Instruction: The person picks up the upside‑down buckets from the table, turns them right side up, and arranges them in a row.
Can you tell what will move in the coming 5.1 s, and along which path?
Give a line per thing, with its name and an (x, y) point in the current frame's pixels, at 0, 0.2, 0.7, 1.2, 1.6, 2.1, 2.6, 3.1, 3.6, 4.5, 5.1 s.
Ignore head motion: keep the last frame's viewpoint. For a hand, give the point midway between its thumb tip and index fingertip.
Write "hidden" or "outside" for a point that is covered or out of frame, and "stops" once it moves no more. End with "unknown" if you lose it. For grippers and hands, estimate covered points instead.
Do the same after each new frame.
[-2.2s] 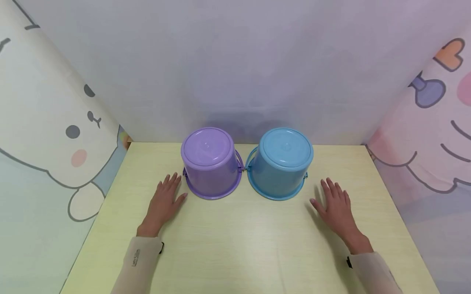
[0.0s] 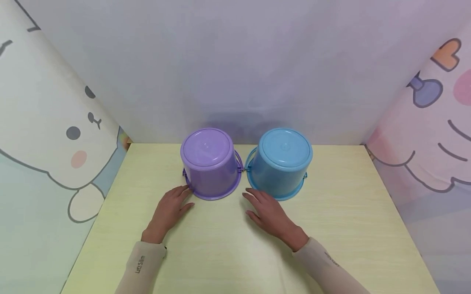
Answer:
left hand: (191, 199) (191, 199) (192, 200) (192, 200) (191, 199) (191, 199) (189, 198) (188, 195) (186, 192) (183, 188) (181, 185)
right hand: (244, 205) (242, 202) (235, 200) (234, 199) (234, 197) (233, 196) (234, 196) (233, 193) (232, 191) (230, 187) (229, 184)

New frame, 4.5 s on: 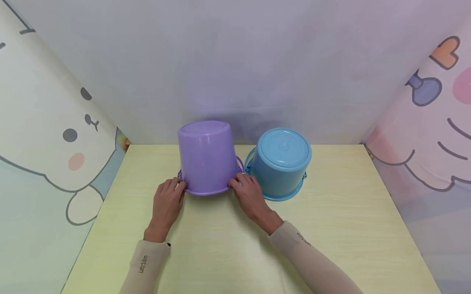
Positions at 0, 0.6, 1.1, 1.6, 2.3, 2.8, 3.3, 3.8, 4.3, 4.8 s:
left hand: (182, 189) (180, 186) (178, 183) (176, 179) (173, 176) (175, 176) (174, 175) (173, 176) stops
right hand: (229, 188) (228, 185) (228, 183) (227, 180) (226, 176) (226, 173) (237, 173) (241, 182) stops

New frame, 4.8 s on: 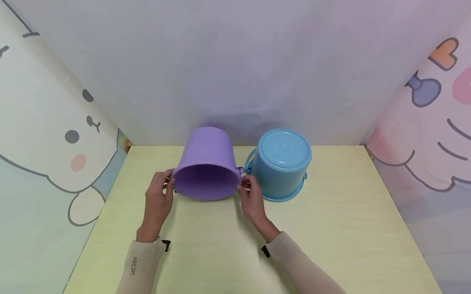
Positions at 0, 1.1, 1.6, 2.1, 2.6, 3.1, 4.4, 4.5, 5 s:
purple plastic bucket: (208, 164) (207, 168) (208, 169) (207, 168) (207, 164) (207, 162) (202, 159) stops
left hand: (171, 177) (170, 179) (172, 179) (172, 177) (171, 175) (171, 172) (165, 164) (165, 163) (165, 159)
right hand: (239, 185) (240, 181) (243, 170) (242, 170) (242, 166) (242, 163) (235, 150) (234, 149) (233, 144)

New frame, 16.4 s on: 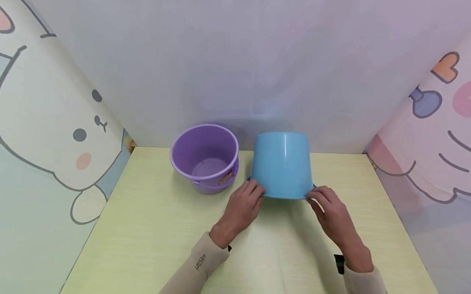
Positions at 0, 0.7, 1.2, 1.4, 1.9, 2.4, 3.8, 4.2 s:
blue plastic bucket: (282, 166) (282, 167) (281, 175) stops
right hand: (310, 203) (311, 195) (312, 193) (313, 193) (315, 195) (323, 196) (309, 206) (311, 207)

